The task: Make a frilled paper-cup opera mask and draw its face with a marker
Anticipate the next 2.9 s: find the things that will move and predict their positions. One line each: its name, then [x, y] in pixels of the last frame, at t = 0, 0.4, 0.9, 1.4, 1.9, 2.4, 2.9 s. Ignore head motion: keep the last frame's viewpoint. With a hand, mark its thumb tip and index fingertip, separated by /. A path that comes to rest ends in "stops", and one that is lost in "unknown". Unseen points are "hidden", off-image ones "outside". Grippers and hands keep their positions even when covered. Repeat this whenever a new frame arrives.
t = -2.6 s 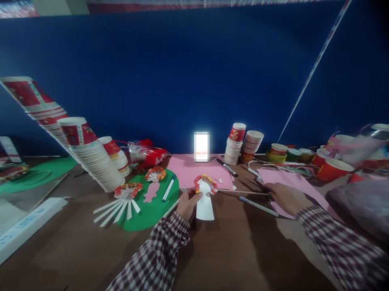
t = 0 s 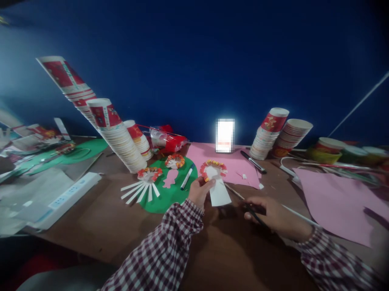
frilled paper-cup mask with white flap: [215, 179] [220, 182] [226, 188] [232, 190] stops
left hand: [216, 179]/[213, 176] [221, 182]/[220, 181] [227, 191]/[226, 184] [231, 198]/[232, 187] stops
right hand: [246, 215]/[239, 206] [246, 216]/[238, 206] [260, 216]/[249, 215] [262, 219]/[251, 218] [264, 221]/[251, 220] [262, 218]/[251, 219] [261, 218]/[251, 218]

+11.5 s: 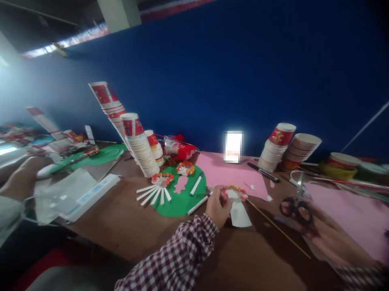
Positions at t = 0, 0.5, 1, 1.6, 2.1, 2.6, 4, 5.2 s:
frilled paper-cup mask with white flap: [237, 202] [238, 202] [229, 202] [227, 199] [233, 196] hidden [235, 205] [233, 211]
black-handled scissors: [298, 202] [278, 216] [303, 219] [298, 212] [299, 213] [306, 213] stops
thin wooden skewer: [277, 226] [283, 229] [283, 229] [283, 229] [283, 229] [277, 223] [279, 226] [279, 243]
left hand: [232, 198]/[227, 189] [245, 231]/[244, 216] [233, 233]/[233, 224] [224, 226]/[227, 222] [234, 202]/[231, 199] unknown
right hand: [305, 203]/[287, 196] [280, 225]/[275, 211] [312, 227]/[307, 219] [312, 222]/[316, 225] [307, 219]/[314, 223] [276, 218]/[279, 222] [267, 223]/[259, 225] [269, 236]/[260, 235]

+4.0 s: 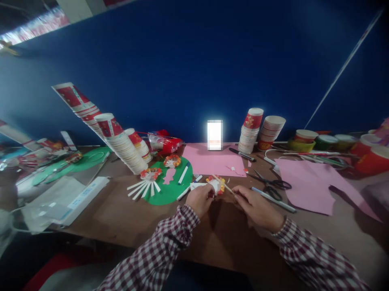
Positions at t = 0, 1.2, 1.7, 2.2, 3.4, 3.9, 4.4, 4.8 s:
frilled paper-cup mask with white flap: [215, 186] [213, 191] [212, 188] [211, 205] [219, 196] [217, 197] stops
thin wooden skewer: [233, 192] [234, 205] [242, 202] [264, 203] [236, 173] stops
left hand: [210, 197]/[214, 193] [215, 205]/[218, 198] [216, 198]/[218, 194] [221, 190]/[222, 191] [213, 177]/[217, 175] [213, 175]/[215, 176] [215, 178]/[218, 176] [214, 174]/[218, 177]
right hand: [238, 195]/[233, 198] [239, 204]/[234, 206] [249, 203]/[245, 203] [266, 202]/[262, 201] [228, 177]/[225, 176] stops

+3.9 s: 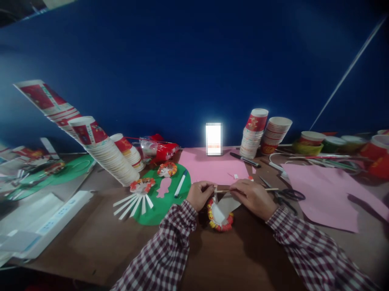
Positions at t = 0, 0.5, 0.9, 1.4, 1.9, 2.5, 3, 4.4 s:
frilled paper-cup mask with white flap: [221, 213] [221, 215] [221, 215] [220, 218] [214, 214] [223, 222] [220, 219] [217, 217]
thin wooden skewer: [244, 191] [246, 190] [246, 190] [248, 191] [248, 193] [252, 197] [257, 196] [251, 192]
left hand: [216, 186]/[217, 187] [218, 190]/[221, 187] [216, 186]/[221, 188] [218, 187]/[220, 188] [218, 190]/[220, 187] [222, 194]/[223, 195] stops
right hand: [233, 191]/[230, 191] [233, 189]/[228, 187] [233, 189]/[229, 188] [233, 190]/[228, 188] [231, 190]/[228, 188] [224, 195]/[220, 192] [223, 194]/[221, 196] [224, 190]/[221, 190]

